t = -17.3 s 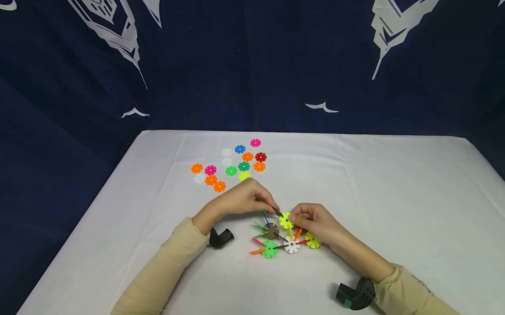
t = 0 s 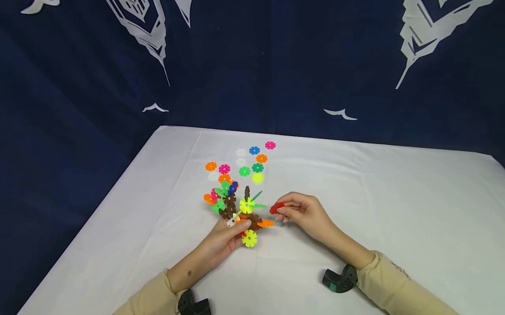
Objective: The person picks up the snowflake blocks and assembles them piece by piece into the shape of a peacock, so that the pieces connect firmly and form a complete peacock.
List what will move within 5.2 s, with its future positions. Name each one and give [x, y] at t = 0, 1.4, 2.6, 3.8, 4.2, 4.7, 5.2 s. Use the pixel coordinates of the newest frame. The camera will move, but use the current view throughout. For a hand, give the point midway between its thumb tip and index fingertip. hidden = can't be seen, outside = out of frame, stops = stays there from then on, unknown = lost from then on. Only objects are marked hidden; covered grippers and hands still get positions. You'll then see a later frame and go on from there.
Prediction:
brown snowflake block: [247, 192] [250, 196] [253, 192] [236, 188] [235, 187] [232, 187] [235, 189]
dark green snowflake block: [257, 195] [260, 199] [263, 194] [245, 183] [245, 182] [240, 180] [245, 184]
light green snowflake block: [260, 206] [263, 209] [266, 202] [254, 189] [254, 188] [248, 184] [253, 188]
orange snowflake block: [266, 224] [268, 231] [275, 219] [273, 201] [273, 201] [270, 195] [274, 202]
red snowflake block: [277, 207] [265, 220] [268, 209] [265, 194] [266, 194] [261, 189] [267, 195]
dark green snowflake block: [257, 168] [257, 168] [257, 168] [257, 168] [262, 166] [267, 170] [283, 179]
joined yellow and red snowflake blocks: [249, 238] [248, 244] [257, 238] [266, 225] [266, 225] [264, 221] [267, 227]
right hand: [281, 214] [274, 221] [274, 209] [277, 173] [263, 171] [270, 172] [288, 182]

